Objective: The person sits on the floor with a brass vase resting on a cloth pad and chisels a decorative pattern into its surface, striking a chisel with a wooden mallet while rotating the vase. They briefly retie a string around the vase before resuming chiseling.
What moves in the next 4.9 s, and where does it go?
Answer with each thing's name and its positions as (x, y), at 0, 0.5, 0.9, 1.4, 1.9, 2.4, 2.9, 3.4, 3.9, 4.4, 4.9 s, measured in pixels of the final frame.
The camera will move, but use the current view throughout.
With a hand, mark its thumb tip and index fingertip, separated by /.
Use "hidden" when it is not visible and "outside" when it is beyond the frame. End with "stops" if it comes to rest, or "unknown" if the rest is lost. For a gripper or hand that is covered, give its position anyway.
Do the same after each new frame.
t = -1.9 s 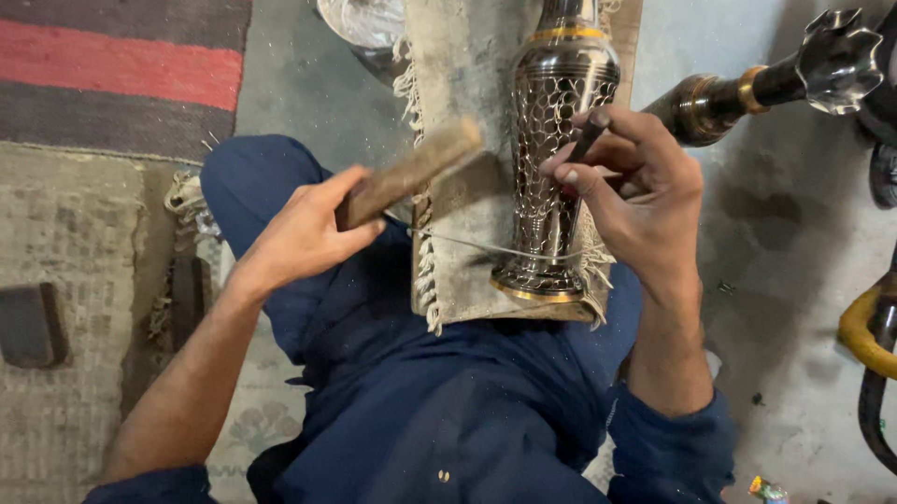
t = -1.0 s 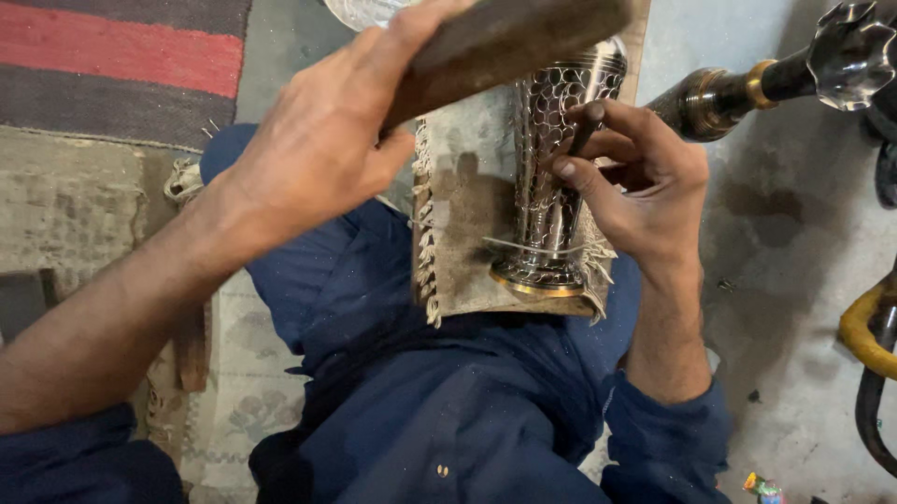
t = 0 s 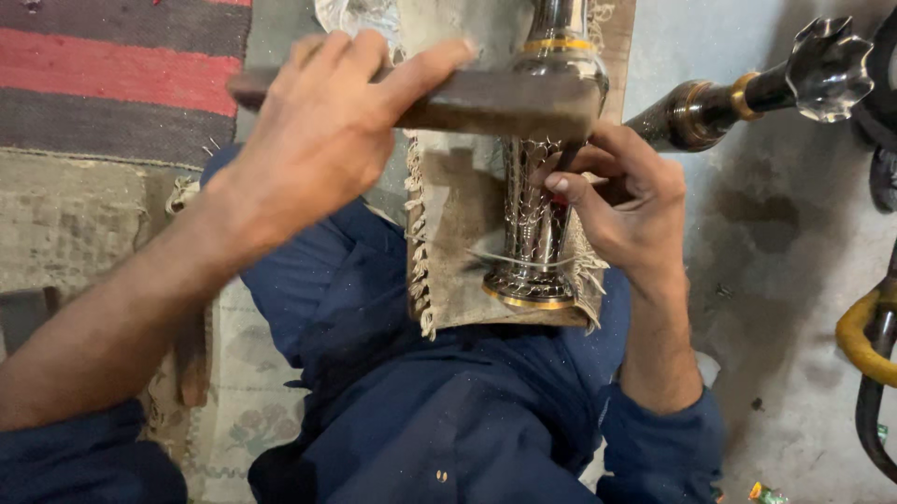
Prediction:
wooden mallet: (421, 99) (337, 46) (297, 105) (394, 129) (426, 117) (423, 110) (394, 85) (413, 112) (416, 98) (371, 91) (374, 128)
dark metal chisel with red band: (566, 161) (539, 146) (562, 149) (549, 147) (548, 147) (550, 146) (550, 150) (552, 147) (560, 130) (522, 141) (574, 126)
left hand: (386, 108)/(462, 30) (374, 110)/(395, 34) (391, 176)/(363, 88) (375, 187)/(368, 110) (384, 166)/(411, 73) (381, 151)/(415, 55) (386, 142)/(410, 48) (382, 142)/(404, 41) (384, 143)/(407, 39) (367, 146)/(382, 62) (351, 175)/(354, 93)
right hand: (559, 175)/(572, 125) (546, 173)/(554, 120) (564, 166)/(561, 118) (550, 170)/(552, 117) (545, 168)/(555, 113) (551, 168)/(559, 118) (546, 171)/(551, 115) (554, 167)/(546, 124) (554, 155)/(561, 100) (535, 162)/(530, 108) (582, 143)/(582, 99)

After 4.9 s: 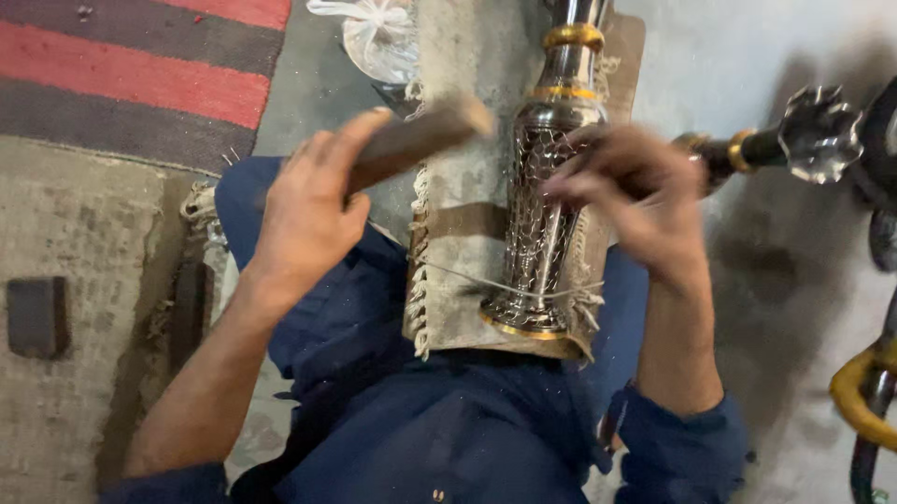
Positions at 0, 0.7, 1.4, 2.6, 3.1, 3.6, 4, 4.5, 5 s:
wooden mallet: (385, 154) (400, 184) (390, 209) (385, 205) (426, 203) (440, 195) (432, 190) (422, 155) (434, 187)
dark metal chisel with red band: (572, 168) (701, 193) hidden (565, 216) (558, 218) stops
left hand: (360, 195)/(370, 121) (390, 188)/(387, 199) (588, 363)/(608, 356) (385, 237)/(374, 198) (404, 246)/(415, 166) (397, 220)/(446, 153) (394, 212)/(436, 138) (390, 202)/(435, 127) (378, 193)/(446, 139)
right hand: (579, 184)/(580, 143) (690, 174)/(691, 192) (688, 317)/(679, 317) (556, 238)/(558, 190) (548, 242)/(557, 193) (545, 236)/(559, 192) (552, 231)/(560, 191) stops

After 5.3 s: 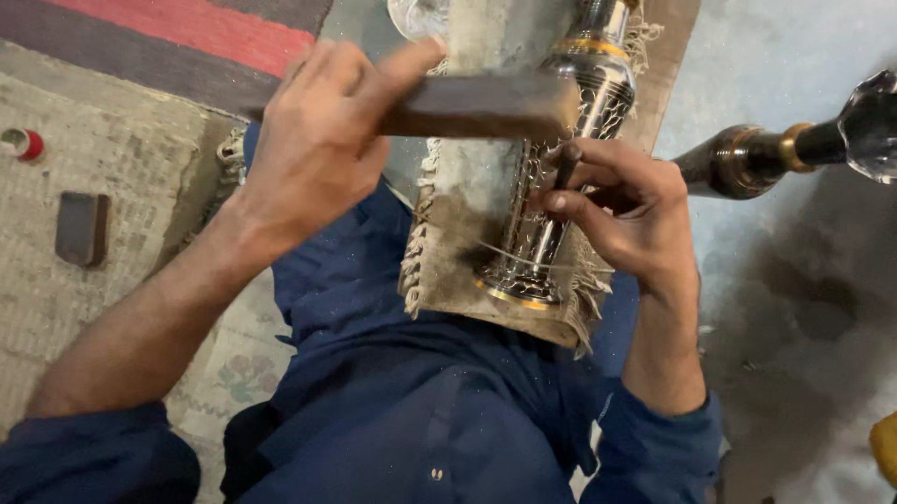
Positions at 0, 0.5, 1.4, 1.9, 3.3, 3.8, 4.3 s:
wooden mallet: (413, 108) (418, 96) (403, 168) (396, 161) hidden (489, 33) (553, 51)
dark metal chisel with red band: (562, 175) (565, 179) (673, 201) (669, 239) (591, 205) stops
engraved vase with brass bands: (575, 120) (575, 120) (575, 120) (567, 129) (553, 142) stops
left hand: (379, 130)/(427, 62) (392, 158)/(398, 60) (389, 193)/(405, 138) (563, 318)/(569, 311) unknown
right hand: (556, 196)/(563, 153) (560, 201)/(571, 151) (655, 208)/(694, 177) (655, 237)/(693, 220) (569, 209)/(607, 192) (578, 203)/(616, 183) (572, 200)/(613, 184)

